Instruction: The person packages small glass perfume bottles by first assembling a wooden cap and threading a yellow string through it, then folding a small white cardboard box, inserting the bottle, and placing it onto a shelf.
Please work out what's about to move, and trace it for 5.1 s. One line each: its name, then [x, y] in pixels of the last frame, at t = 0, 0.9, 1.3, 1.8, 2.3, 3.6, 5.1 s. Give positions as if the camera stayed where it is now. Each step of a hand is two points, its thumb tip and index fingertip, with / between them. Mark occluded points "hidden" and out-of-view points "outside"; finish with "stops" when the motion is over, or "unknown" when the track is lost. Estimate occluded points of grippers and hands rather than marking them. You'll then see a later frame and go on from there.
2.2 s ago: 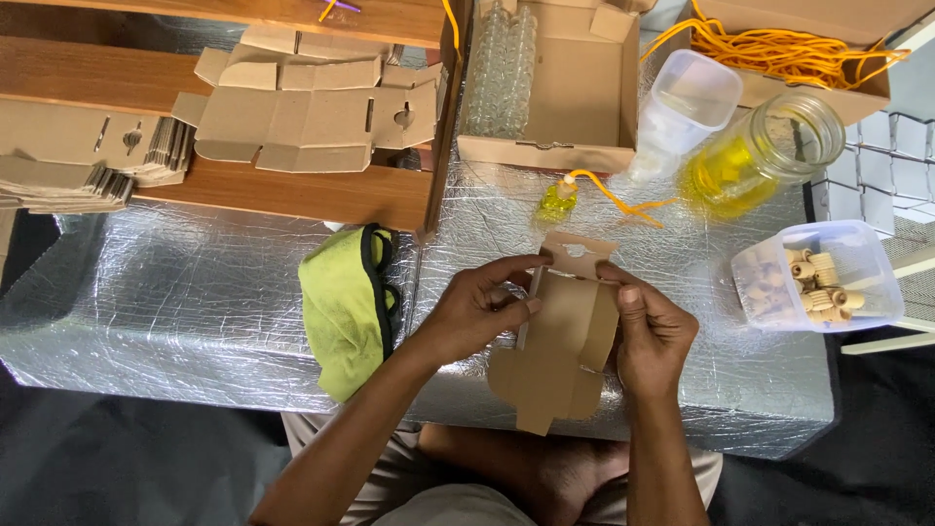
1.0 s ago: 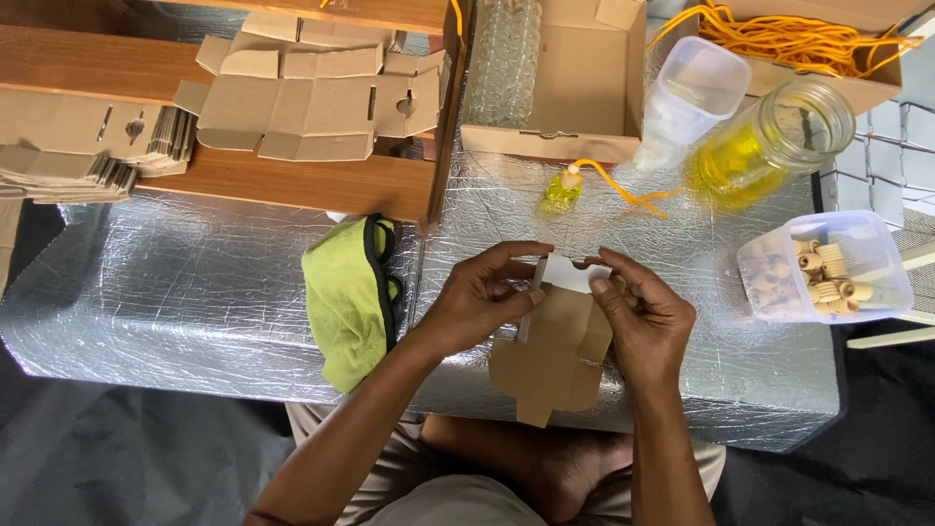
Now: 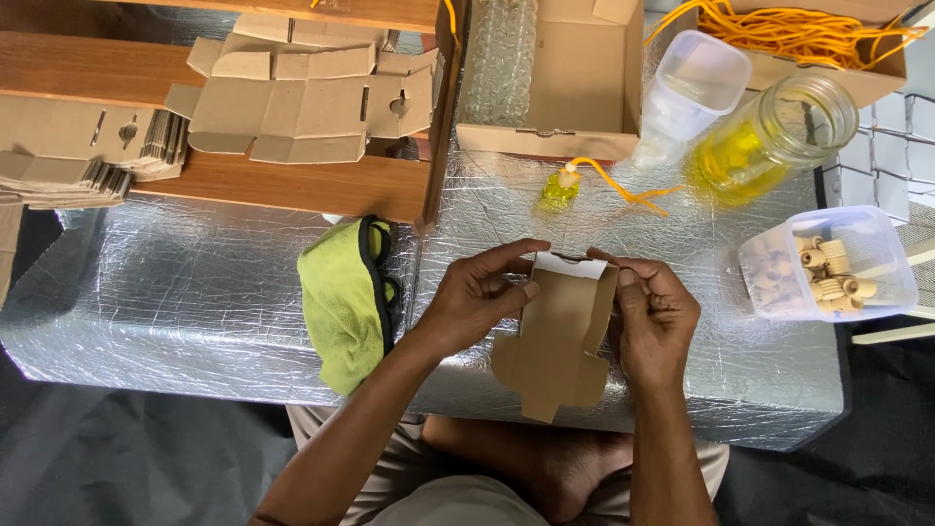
small white folding cardboard box: [560, 332] [544, 320] [550, 321] [553, 329] [558, 332] [545, 269] [541, 271]
yellow perfume bottle with wooden cap and string: [560, 187] [560, 187] [560, 187] [560, 187] [560, 187] [560, 187] [576, 198]
left hand: [531, 290]/[540, 248] [515, 271]/[523, 235] [528, 304]/[529, 235] [542, 304]/[528, 239] [543, 304]/[529, 249] [495, 252]/[503, 211] [490, 240]/[508, 230]
right hand: [619, 271]/[604, 261] [569, 319]/[589, 248] [580, 304]/[601, 251] [575, 309]/[590, 259] [570, 302]/[584, 246] [588, 295]/[602, 242] [592, 202]/[593, 171]

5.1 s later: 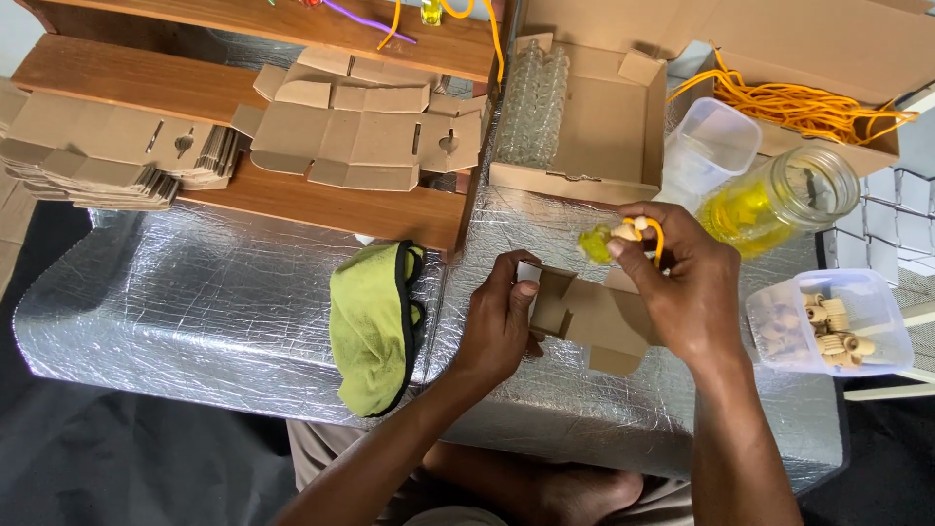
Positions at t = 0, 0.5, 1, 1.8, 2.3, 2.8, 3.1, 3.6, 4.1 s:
small white folding cardboard box: [570, 307] [552, 316] [541, 302] [552, 292] [548, 292] [551, 299] [550, 299] [548, 301] [560, 295]
yellow perfume bottle with wooden cap and string: [608, 241] [546, 308] [538, 304] stops
right hand: [622, 246]/[625, 218] [558, 302]/[556, 279] [560, 299]/[541, 258] [556, 308]/[537, 303] [571, 323]/[539, 323] [569, 297]/[551, 291] [571, 312]/[552, 311] [563, 292]/[548, 277] [569, 313]/[563, 280]

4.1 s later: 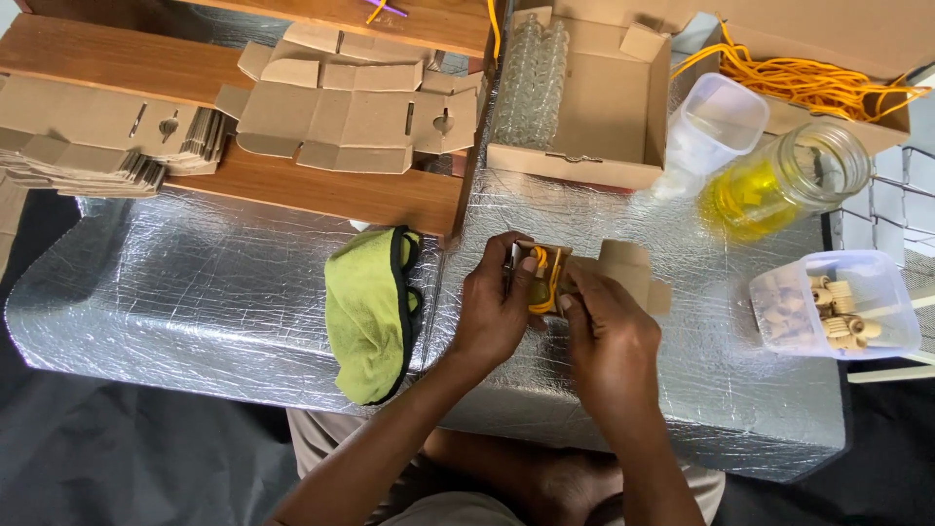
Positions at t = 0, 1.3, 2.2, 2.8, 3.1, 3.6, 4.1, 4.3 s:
small white folding cardboard box: [561, 279] [561, 289] [565, 295] [560, 285] [567, 279] [573, 206] [561, 216] [561, 215]
yellow perfume bottle with wooden cap and string: [541, 288] [548, 293] [555, 290] [555, 287] [554, 288] [561, 211] [552, 221] [553, 220]
left hand: [532, 258]/[533, 245] [541, 265]/[544, 253] [552, 273]/[549, 250] [529, 262]/[549, 238] [533, 254]/[551, 240] [553, 170]/[579, 172] [543, 187]/[575, 207] [544, 184]/[570, 196]
right hand: [570, 298]/[564, 264] [556, 351]/[583, 239] [545, 333]/[567, 257] [554, 333]/[581, 241] [558, 323]/[584, 225] [578, 234]/[588, 145] [557, 244]/[570, 163] [554, 242]/[568, 162]

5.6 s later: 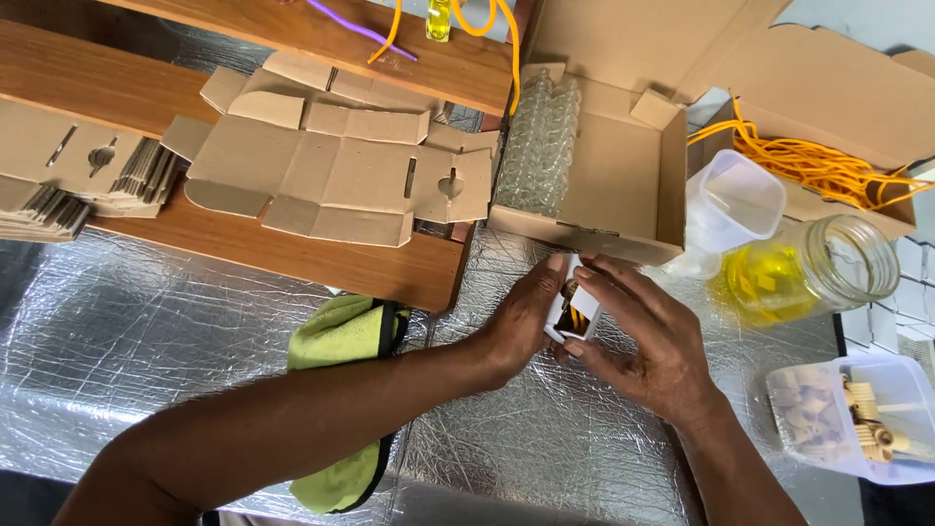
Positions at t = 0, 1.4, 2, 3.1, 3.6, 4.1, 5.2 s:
small white folding cardboard box: [574, 301] [574, 305] [573, 292] [591, 296] [584, 293] [576, 291] [596, 290]
left hand: [554, 251]/[587, 276] [563, 260]/[591, 289] [600, 276]/[592, 232] [579, 264]/[588, 261] [579, 267]/[582, 261] [575, 263]/[568, 256] [603, 292]/[596, 243]
right hand: [574, 338]/[581, 278] [574, 336]/[580, 277] [556, 337]/[600, 241] [571, 338]/[615, 240] [618, 291]/[650, 229] [603, 317]/[598, 252] [604, 313]/[613, 232]

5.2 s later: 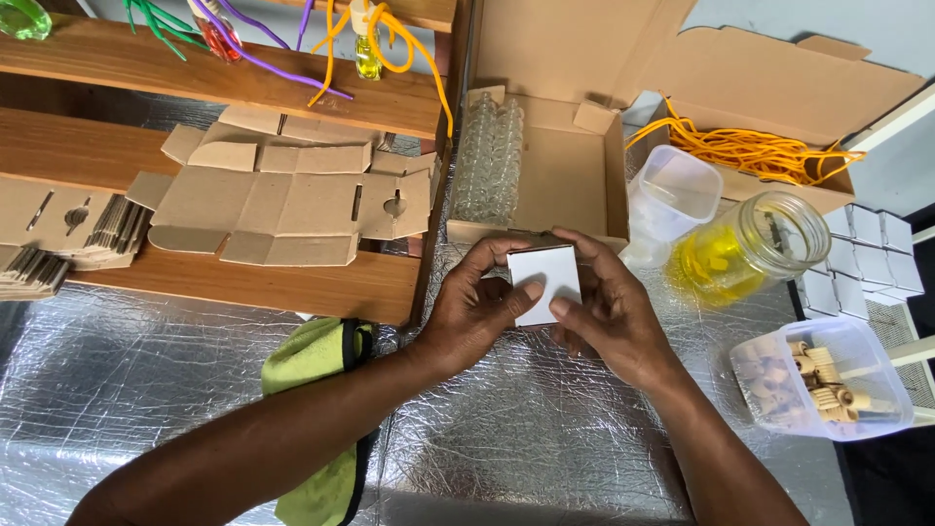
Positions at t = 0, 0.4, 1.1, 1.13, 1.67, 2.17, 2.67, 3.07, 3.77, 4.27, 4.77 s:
small white folding cardboard box: [544, 285] [549, 282] [557, 284] [559, 283] [717, 452] outside [884, 326] [860, 313] hidden hidden hidden
left hand: [548, 285]/[539, 242] [537, 281]/[539, 248] [548, 276]/[549, 240] [550, 277]/[553, 242] [671, 464]/[684, 384] [676, 480]/[683, 463] [668, 476]/[680, 457] [690, 480]/[705, 461] [655, 503]/[674, 495] [366, 430]/[378, 418] [354, 423]/[364, 410]
right hand: [552, 305]/[554, 230] [561, 294]/[569, 228] [556, 304]/[567, 231] [557, 305]/[566, 233] [746, 466]/[746, 402] outside [886, 328]/[889, 324] [851, 347]/[862, 338] [858, 347]/[850, 323] [530, 213]/[535, 217] [528, 200]/[554, 215]

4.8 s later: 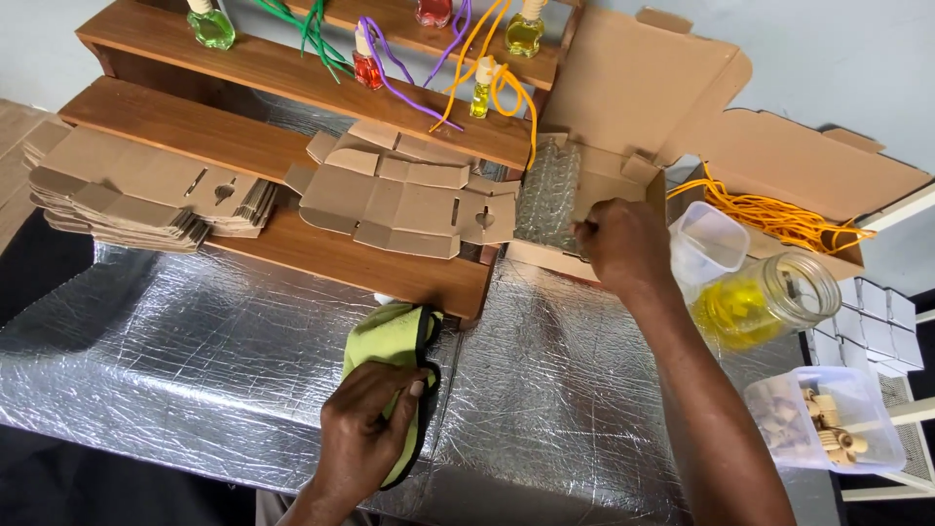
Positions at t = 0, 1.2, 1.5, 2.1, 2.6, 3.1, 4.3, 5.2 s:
empty clear glass bottle: hidden [383, 399] [492, 363] [577, 323] [580, 320] [593, 340] [615, 304] [590, 324]
green and dark grey cloth: [389, 373] [395, 390] [510, 407] [609, 366] [595, 362] [585, 381] [579, 352] [569, 389]
left hand: [420, 384]/[427, 375] [397, 416]/[401, 385] [482, 382]/[504, 360] [583, 333]/[589, 313] [590, 329]/[594, 313] [600, 351]/[606, 328] [562, 290]/[573, 285] [557, 301]/[537, 328]
right hand: [574, 224]/[595, 240] [436, 338]/[427, 325] [584, 351]/[574, 351] [655, 305]/[658, 315] [645, 291]/[634, 296] [624, 321]/[614, 301] [617, 305]/[615, 269] [578, 337]/[580, 297]

